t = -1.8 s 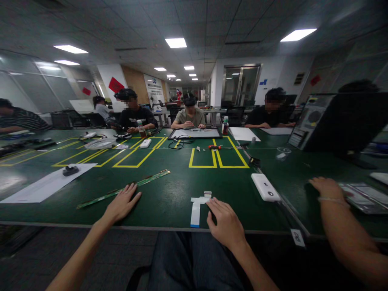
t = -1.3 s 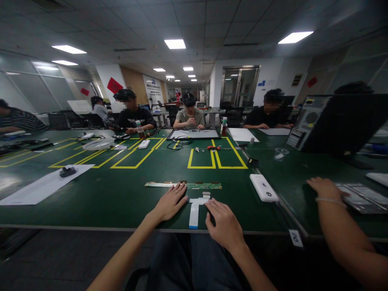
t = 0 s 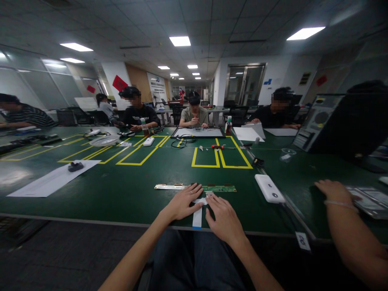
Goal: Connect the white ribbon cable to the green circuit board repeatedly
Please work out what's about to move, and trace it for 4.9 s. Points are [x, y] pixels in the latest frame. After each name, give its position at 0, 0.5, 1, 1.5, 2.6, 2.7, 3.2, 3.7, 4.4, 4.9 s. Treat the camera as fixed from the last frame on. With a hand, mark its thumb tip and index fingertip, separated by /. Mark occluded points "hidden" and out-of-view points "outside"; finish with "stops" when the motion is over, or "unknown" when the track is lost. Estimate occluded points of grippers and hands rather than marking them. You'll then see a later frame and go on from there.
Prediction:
long green circuit board: [195, 188] [197, 188] [197, 188] [197, 189] [198, 188] [198, 188] [171, 184] [128, 192] [78, 201] [80, 200]
white ribbon cable: [199, 208] [199, 208] [199, 208] [200, 208] [199, 209] [199, 209] [180, 199] [145, 197] [105, 195] [109, 194]
left hand: [203, 205]/[206, 189] [204, 204]/[207, 190] [203, 203]/[207, 190] [204, 203]/[207, 190] [203, 208]/[212, 200] [204, 209]/[213, 200] [182, 196]/[187, 187] unknown
right hand: [209, 209]/[204, 198] [209, 209]/[204, 198] [209, 209]/[206, 196] [210, 208]/[205, 196] [213, 211]/[206, 205] [213, 212]/[206, 208] [213, 211]/[206, 207] stops

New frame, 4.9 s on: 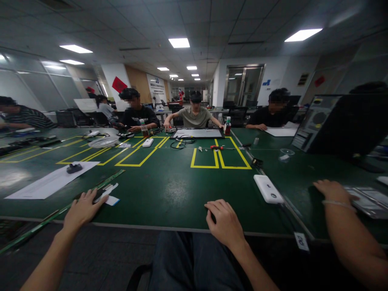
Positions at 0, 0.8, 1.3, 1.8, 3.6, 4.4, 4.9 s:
long green circuit board: [78, 201] [80, 199] [80, 199] [80, 199] [110, 191] [192, 187] [191, 187]
white ribbon cable: [108, 196] [131, 191] [191, 200] [198, 203] [197, 207] stops
left hand: [104, 195]/[96, 188] [142, 196]/[138, 188] [198, 222]/[201, 200] [206, 224]/[211, 204] [121, 191]/[116, 185] [194, 194]/[193, 183] [198, 200]/[201, 190]
right hand: [211, 211]/[204, 206] [210, 211]/[204, 206] [211, 212]/[204, 202] [210, 213]/[203, 201] [210, 211]/[204, 202] [210, 212]/[204, 201] [207, 214]/[202, 196]

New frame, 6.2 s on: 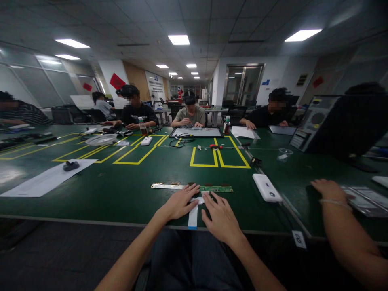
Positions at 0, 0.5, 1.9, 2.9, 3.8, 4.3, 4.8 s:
long green circuit board: [192, 188] [192, 187] [193, 187] hidden [63, 208] [69, 201] [69, 201]
white ribbon cable: [195, 208] [195, 208] [195, 208] hidden [100, 193] [107, 192] [139, 191]
left hand: [199, 201]/[202, 190] [199, 201]/[202, 190] [200, 210]/[208, 199] unknown
right hand: [204, 210]/[202, 195] [206, 209]/[203, 194] [213, 209]/[207, 209] stops

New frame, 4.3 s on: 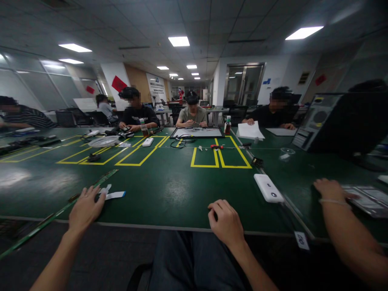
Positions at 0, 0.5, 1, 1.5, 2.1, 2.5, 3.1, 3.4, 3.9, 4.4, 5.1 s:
long green circuit board: [72, 204] [72, 204] [72, 204] [72, 204] [72, 204] [71, 204] [137, 186] [177, 181] [189, 185] [193, 188] [195, 189]
white ribbon cable: [109, 193] [140, 192] [174, 191] [204, 204] [203, 205] [203, 204] [203, 204] [203, 204] [202, 206] stops
right hand: [214, 210]/[209, 211] [214, 210]/[209, 211] [215, 209]/[209, 210] [210, 213]/[203, 198] [209, 211]/[203, 202] [209, 211]/[203, 202] [209, 212]/[203, 202] [209, 212]/[203, 202] [210, 212]/[202, 203] [209, 213]/[202, 203] [208, 212]/[204, 200]

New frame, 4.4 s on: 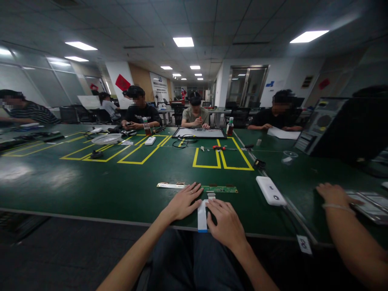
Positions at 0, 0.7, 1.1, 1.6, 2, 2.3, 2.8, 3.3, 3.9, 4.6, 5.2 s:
long green circuit board: [198, 188] [199, 189] [200, 189] [200, 189] [200, 189] [200, 189] [200, 188] [199, 189] [199, 189] [200, 188] [90, 194]
white ribbon cable: [204, 209] [203, 209] [202, 209] [203, 209] [202, 209] [203, 209] [202, 208] [202, 208] [202, 208] [202, 209] [111, 193]
right hand: [211, 213]/[204, 203] [211, 212]/[207, 200] [210, 211]/[207, 198] [210, 212]/[208, 197] [210, 212]/[208, 197] [210, 212]/[208, 198] [210, 211]/[208, 196] [210, 210]/[208, 195] [215, 210]/[208, 198] [218, 212]/[209, 205] [217, 212]/[209, 209]

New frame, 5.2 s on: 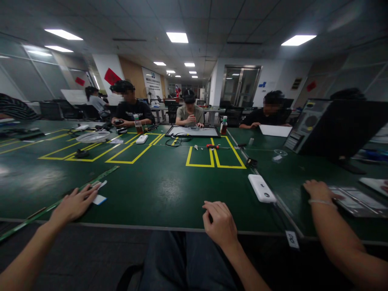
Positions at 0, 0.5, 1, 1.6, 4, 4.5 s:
long green circuit board: [72, 196] [59, 202] [58, 201] [53, 201] [110, 190] [182, 182]
white ribbon cable: [97, 194] [87, 195] [91, 196] [123, 192] [194, 204] [194, 203]
left hand: [98, 190]/[100, 184] [82, 189]/[77, 182] [87, 193]/[76, 186] [125, 191]/[128, 188] [127, 195]/[119, 185] [183, 196]/[182, 180]
right hand: [209, 211]/[202, 208] [209, 210]/[202, 209] [209, 210]/[202, 209] [209, 210]/[203, 209] [206, 209]/[201, 197] [206, 209]/[201, 198]

